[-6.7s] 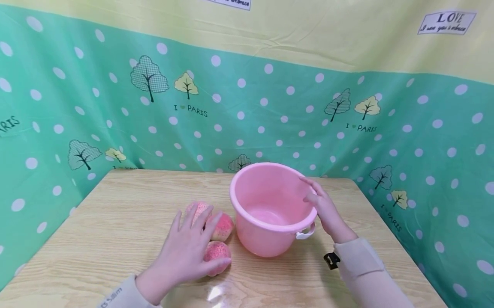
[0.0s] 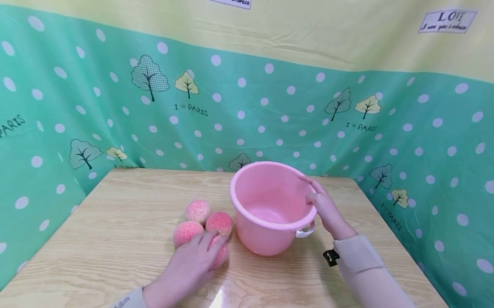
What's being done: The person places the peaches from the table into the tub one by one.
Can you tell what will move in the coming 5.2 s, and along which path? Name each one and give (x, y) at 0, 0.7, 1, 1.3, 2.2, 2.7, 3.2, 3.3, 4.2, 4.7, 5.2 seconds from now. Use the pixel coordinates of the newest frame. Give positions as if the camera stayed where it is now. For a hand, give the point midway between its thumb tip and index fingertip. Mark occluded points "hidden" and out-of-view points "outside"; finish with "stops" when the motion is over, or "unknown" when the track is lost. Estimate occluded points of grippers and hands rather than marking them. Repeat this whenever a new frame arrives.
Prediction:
pink peach: (213, 252) (214, 247) (214, 243) (215, 239) (218, 231) (219, 228) (221, 223) (222, 222) (226, 206) (228, 200) (232, 195)
left hand: (218, 252) (219, 247) (218, 243) (217, 242) (221, 230) (222, 231) (223, 224) (224, 223) (230, 209) (231, 200) (234, 196)

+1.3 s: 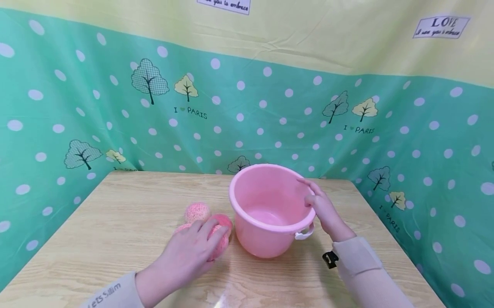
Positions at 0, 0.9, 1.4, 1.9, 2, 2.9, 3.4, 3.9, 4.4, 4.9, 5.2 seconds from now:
pink peach: (214, 240) (217, 232) (218, 229) (220, 224) (221, 223) (225, 207) (227, 201) (231, 196) (237, 189) (247, 188) (250, 189)
left hand: (216, 244) (220, 231) (221, 232) (222, 225) (223, 224) (229, 209) (230, 201) (233, 197) (238, 190) (248, 189) (251, 191)

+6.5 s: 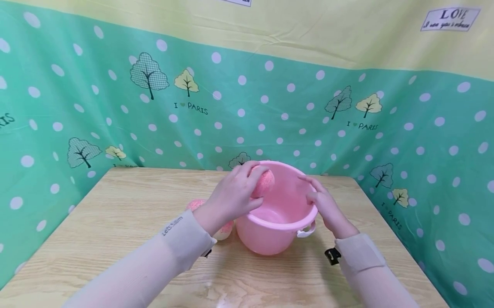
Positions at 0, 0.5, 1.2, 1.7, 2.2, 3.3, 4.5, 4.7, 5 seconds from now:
pink peach: (260, 182) (266, 181) (272, 183) (274, 186) (275, 186) (269, 209) stops
left hand: (261, 182) (269, 182) (274, 184) (276, 189) (277, 190) (279, 188) (265, 178) (261, 178) (255, 177)

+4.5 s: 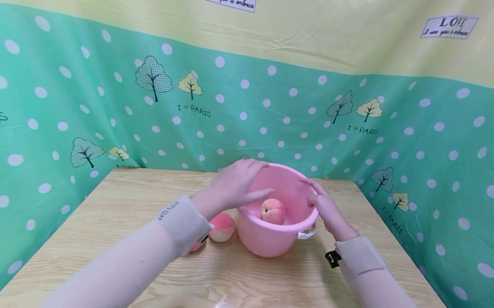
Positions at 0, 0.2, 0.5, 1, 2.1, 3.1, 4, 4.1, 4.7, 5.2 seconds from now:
left hand: (267, 180) (264, 180) (258, 179) (246, 179) (232, 180) (224, 185) (225, 197) (225, 199) (228, 207) (229, 212)

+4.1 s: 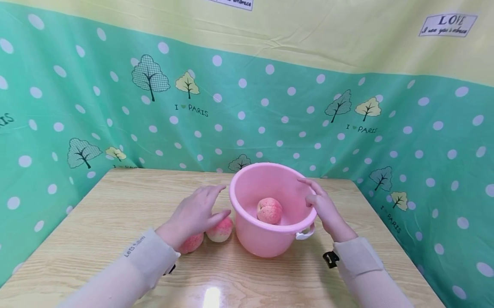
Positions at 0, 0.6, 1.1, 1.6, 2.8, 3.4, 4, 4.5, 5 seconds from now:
left hand: (223, 200) (226, 207) (227, 213) (227, 217) (228, 228) stops

